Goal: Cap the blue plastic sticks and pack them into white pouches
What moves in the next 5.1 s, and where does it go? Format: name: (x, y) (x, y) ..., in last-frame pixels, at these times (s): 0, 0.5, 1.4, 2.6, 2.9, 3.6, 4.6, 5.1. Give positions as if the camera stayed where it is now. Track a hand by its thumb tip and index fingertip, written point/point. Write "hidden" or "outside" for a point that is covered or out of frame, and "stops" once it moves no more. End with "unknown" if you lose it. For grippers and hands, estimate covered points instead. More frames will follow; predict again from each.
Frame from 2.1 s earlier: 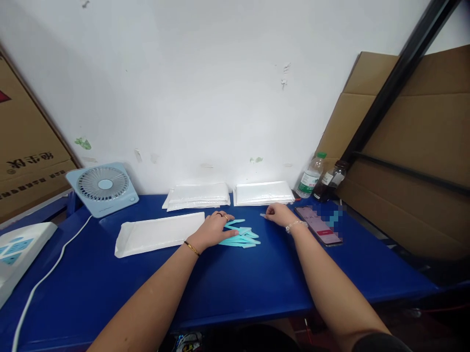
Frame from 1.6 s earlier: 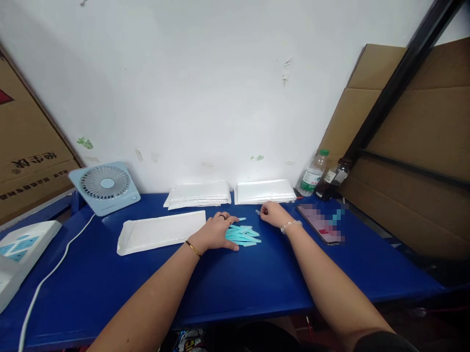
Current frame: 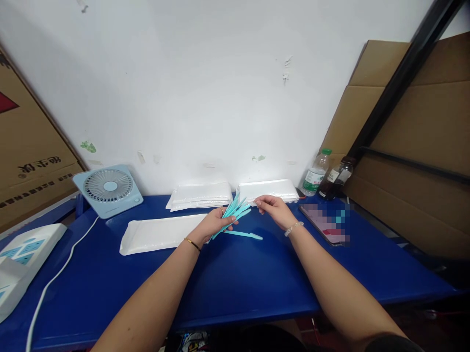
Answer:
bunch of blue plastic sticks: (231, 213) (232, 214) (240, 229) (247, 218) (247, 222) (273, 204) (270, 203) (267, 205)
white padded pouch: (162, 234) (162, 234) (162, 234) (162, 234) (162, 234) (162, 234) (211, 212) (228, 207)
left hand: (239, 217)/(235, 218) (240, 220)/(235, 220) (246, 240)/(243, 230) (249, 228)/(240, 230) (260, 241)/(252, 240) (222, 227)/(223, 225) (197, 189)/(193, 191) (220, 206)/(188, 173)
right hand: (257, 202)/(255, 203) (256, 204)/(255, 206) (248, 232)/(247, 227) (270, 197)/(251, 188) (242, 217)/(235, 227) (265, 194)/(264, 200) (255, 200)/(256, 201) (251, 209)/(265, 212)

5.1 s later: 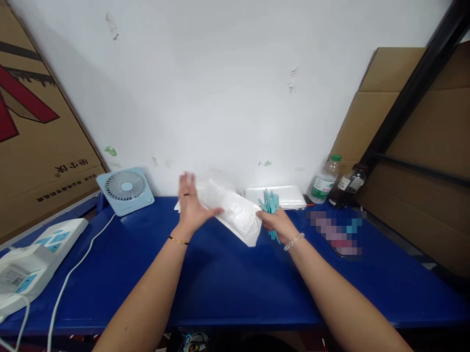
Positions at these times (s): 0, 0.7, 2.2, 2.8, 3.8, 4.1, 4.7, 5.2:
bunch of blue plastic sticks: (271, 210) (298, 191) (233, 192) hidden hidden hidden hidden hidden
white padded pouch: (231, 210) (235, 212) (222, 219) (221, 215) (226, 212) (237, 222) (271, 193) (271, 193)
left hand: (225, 210)/(196, 176) (239, 226)/(237, 200) (235, 219)/(231, 194) (227, 215)/(227, 191) (220, 218)/(229, 192) (229, 205)/(232, 201) (203, 198)/(200, 195) (210, 203)/(210, 205)
right hand: (255, 214)/(269, 218) (297, 172)/(291, 187) (225, 183)/(227, 181) (238, 193)/(227, 169) (233, 184)/(236, 189) (234, 189)/(236, 175) (288, 188)/(292, 189) (232, 202)/(228, 199)

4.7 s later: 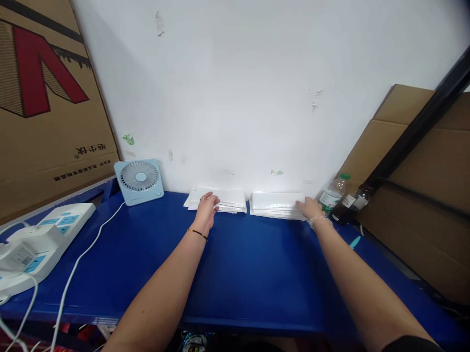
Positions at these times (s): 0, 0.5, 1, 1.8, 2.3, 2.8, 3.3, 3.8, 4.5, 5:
white padded pouch: (222, 198) (219, 197) (233, 210) (211, 184) (177, 225) (176, 229) stops
bunch of blue plastic sticks: hidden hidden hidden (255, 235) (264, 244) (282, 252) stops
left hand: (217, 197)/(214, 193) (222, 203)/(222, 205) (226, 194)/(225, 192) (226, 175)/(217, 160) (214, 228)/(210, 205) (245, 227)/(242, 222) (249, 229)/(243, 224) (251, 238)/(248, 236) (247, 224)/(246, 228) (243, 222)/(241, 226)
right hand: (299, 198)/(301, 199) (243, 205)/(239, 202) (266, 245)/(260, 220) (252, 244)/(247, 227) (254, 250)/(246, 234) (261, 232)/(258, 230) (266, 232)/(265, 232) (260, 236)/(261, 236) (264, 228)/(262, 230) (267, 226)/(265, 229)

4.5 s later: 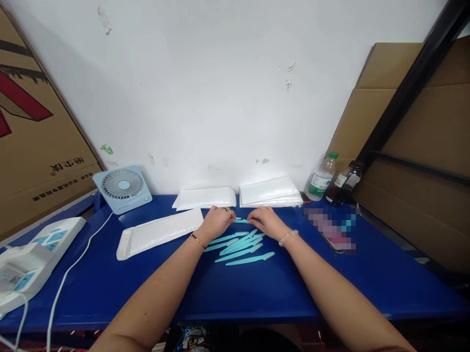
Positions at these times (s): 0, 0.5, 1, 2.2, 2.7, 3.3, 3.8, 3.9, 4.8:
left hand: (233, 218)/(233, 222) (229, 217)/(228, 221) (233, 231)/(231, 229) (241, 229)/(241, 231) (221, 245)/(218, 241) (231, 233)/(234, 235) (231, 225)/(233, 222) (240, 237)/(239, 232) (240, 243)/(238, 238)
right hand: (251, 220)/(249, 223) (254, 218)/(253, 221) (241, 235)/(244, 234) (257, 228)/(258, 230) (262, 221)/(261, 223) (243, 233)/(244, 234) (263, 236)/(262, 233) (263, 243)/(261, 240) (255, 249)/(254, 245)

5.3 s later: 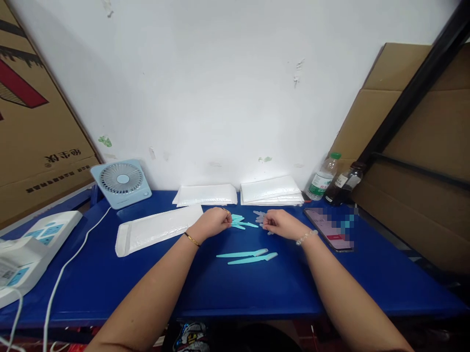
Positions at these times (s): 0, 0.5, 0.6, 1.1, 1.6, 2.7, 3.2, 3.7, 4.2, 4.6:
blue plastic stick: (253, 259) (253, 259) (253, 259) (253, 259) (250, 244) hidden hidden hidden hidden hidden
left hand: (229, 225)/(230, 227) (243, 253)/(240, 245) (240, 244)/(239, 244) (231, 216)/(229, 217) (245, 247)/(242, 244) (236, 215)/(235, 219) (237, 234)/(235, 232) (228, 228)/(228, 232) (233, 225)/(233, 229) (236, 227)/(237, 231)
right hand: (264, 227)/(266, 228) (260, 248)/(259, 246) (258, 242)/(257, 243) (268, 219)/(267, 218) (263, 246)/(261, 245) (262, 216)/(259, 214) (259, 237)/(256, 235) (268, 230)/(269, 231) (259, 225)/(255, 226) (255, 229)/(253, 229)

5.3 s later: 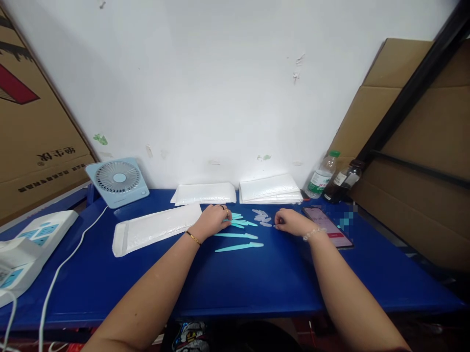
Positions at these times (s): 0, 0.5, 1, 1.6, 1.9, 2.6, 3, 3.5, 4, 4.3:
left hand: (230, 222)/(230, 221) (239, 213)/(237, 219) (244, 216)/(244, 231) (234, 223)/(234, 225) (230, 224)/(230, 224) (227, 220)/(230, 224) (236, 220)/(237, 220) (240, 225)/(240, 223) (232, 224)/(231, 225) (234, 220)/(232, 223)
right hand: (278, 227)/(278, 227) (265, 212)/(262, 210) (267, 206)/(263, 203) (261, 222)/(258, 222) (268, 225)/(268, 227) (266, 224)/(266, 226) (256, 218)/(258, 217) (252, 224)/(253, 224) (269, 221)/(267, 219) (267, 222)/(270, 223)

